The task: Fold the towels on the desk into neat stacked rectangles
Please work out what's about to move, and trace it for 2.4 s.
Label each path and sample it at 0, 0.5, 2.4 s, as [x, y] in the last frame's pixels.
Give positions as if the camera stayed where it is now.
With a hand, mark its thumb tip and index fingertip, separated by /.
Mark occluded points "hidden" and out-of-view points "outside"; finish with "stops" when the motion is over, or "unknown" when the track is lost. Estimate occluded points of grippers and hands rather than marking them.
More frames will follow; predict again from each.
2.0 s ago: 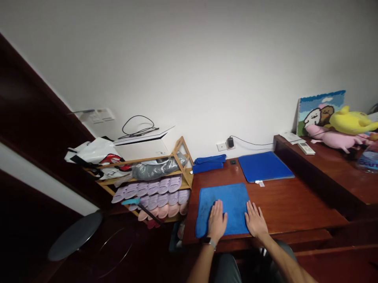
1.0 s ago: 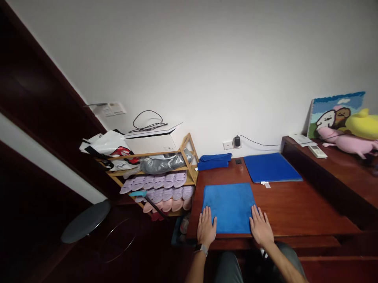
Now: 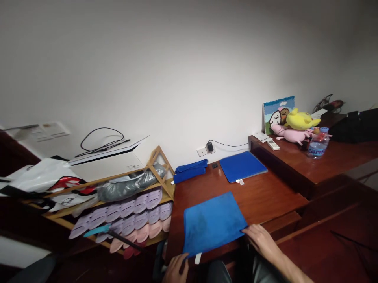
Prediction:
light blue towel: [214, 223] [240, 215] [241, 169]
left hand: [185, 259]/[189, 254] [205, 188]/[205, 188] [198, 217]/[199, 211]
right hand: [249, 235]/[240, 232] [263, 177]/[260, 177] [241, 173]/[244, 176]

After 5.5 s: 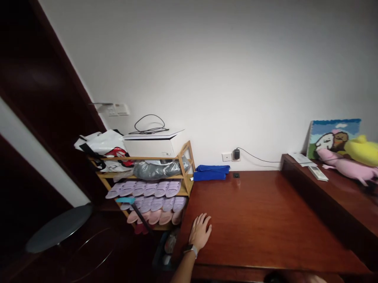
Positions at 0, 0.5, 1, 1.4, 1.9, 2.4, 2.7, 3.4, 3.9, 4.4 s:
dark blue towel: [213, 169] [213, 169] [208, 173] [215, 174] [217, 178] [226, 236] [233, 236] [237, 255] [245, 276] [273, 255]
left hand: [209, 224]/[211, 216] [211, 229]/[210, 219] [213, 232]/[210, 223] [214, 231]/[210, 221] [212, 230]/[211, 219] [206, 221]/[209, 223] [246, 256]/[240, 240] [238, 260]/[240, 262] [192, 238]/[193, 229] [152, 232]/[153, 225]
right hand: [302, 254]/[304, 248] [225, 183]/[223, 176] [219, 180]/[218, 173] [224, 179]/[220, 174] [224, 180]/[221, 177] [234, 217]/[234, 222] [241, 242]/[237, 230] [241, 273]/[240, 255] [285, 246]/[280, 239] outside

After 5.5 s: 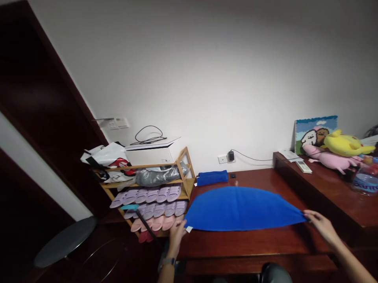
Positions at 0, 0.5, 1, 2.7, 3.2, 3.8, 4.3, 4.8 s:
dark blue towel: [242, 209] [244, 221] [245, 225] [242, 218] stops
left hand: [182, 215]/[180, 220] [188, 242]/[188, 241] [184, 248]/[185, 246] [201, 210]/[199, 202] stops
right hand: [307, 213]/[305, 212] [309, 236]/[306, 234] unknown

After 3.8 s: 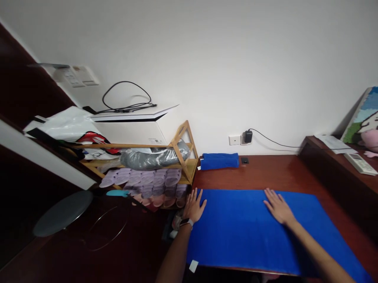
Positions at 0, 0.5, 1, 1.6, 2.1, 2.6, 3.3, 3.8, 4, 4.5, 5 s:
right hand: [266, 202]/[266, 191] [305, 204]/[306, 193] [306, 202]/[307, 194] [244, 203]/[244, 192] [305, 203]/[305, 194] [304, 203]/[306, 193] [243, 201]/[244, 191] [297, 202]/[298, 192] [306, 204]/[308, 194] [289, 206]/[288, 195] [216, 235]/[217, 217]

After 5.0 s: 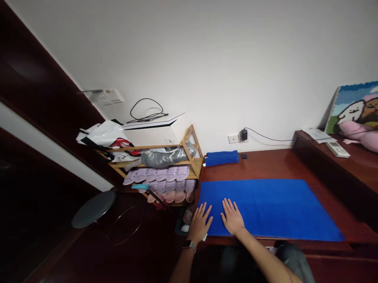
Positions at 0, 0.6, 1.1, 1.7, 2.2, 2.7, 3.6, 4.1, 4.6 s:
dark blue towel: [262, 208] [262, 208] [262, 208] [262, 208] [262, 208] [262, 208] [254, 205] [234, 213] [224, 209]
left hand: [211, 217]/[212, 205] [210, 215]/[211, 203] [210, 214]/[210, 202] [210, 214]/[210, 203] [211, 214]/[210, 202] [255, 216]/[256, 207] [310, 229]/[317, 226] [219, 222]/[218, 219] [194, 233]/[195, 234]
right hand: [219, 212]/[220, 200] [315, 218]/[313, 206] [313, 217]/[314, 205] [309, 195]/[308, 193] [303, 188]/[303, 181] [301, 185]/[299, 179] [299, 174]/[298, 175] [226, 168]/[224, 168] [204, 187]/[200, 185]

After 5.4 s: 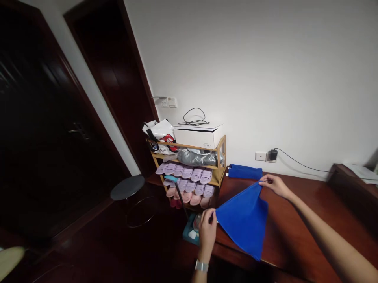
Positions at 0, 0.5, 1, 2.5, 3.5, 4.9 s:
dark blue towel: [245, 220] [299, 225] [284, 228] [264, 229] stops
left hand: [213, 213]/[216, 211] [243, 187]/[240, 187] [243, 181]/[242, 181] [247, 227]/[246, 214] [251, 209]/[251, 200] [253, 198]/[253, 191]
right hand: [259, 183]/[260, 183] [349, 199]/[341, 195] [307, 184]/[306, 184] [279, 224]/[281, 214] [280, 212]/[283, 205] [279, 210]/[281, 203]

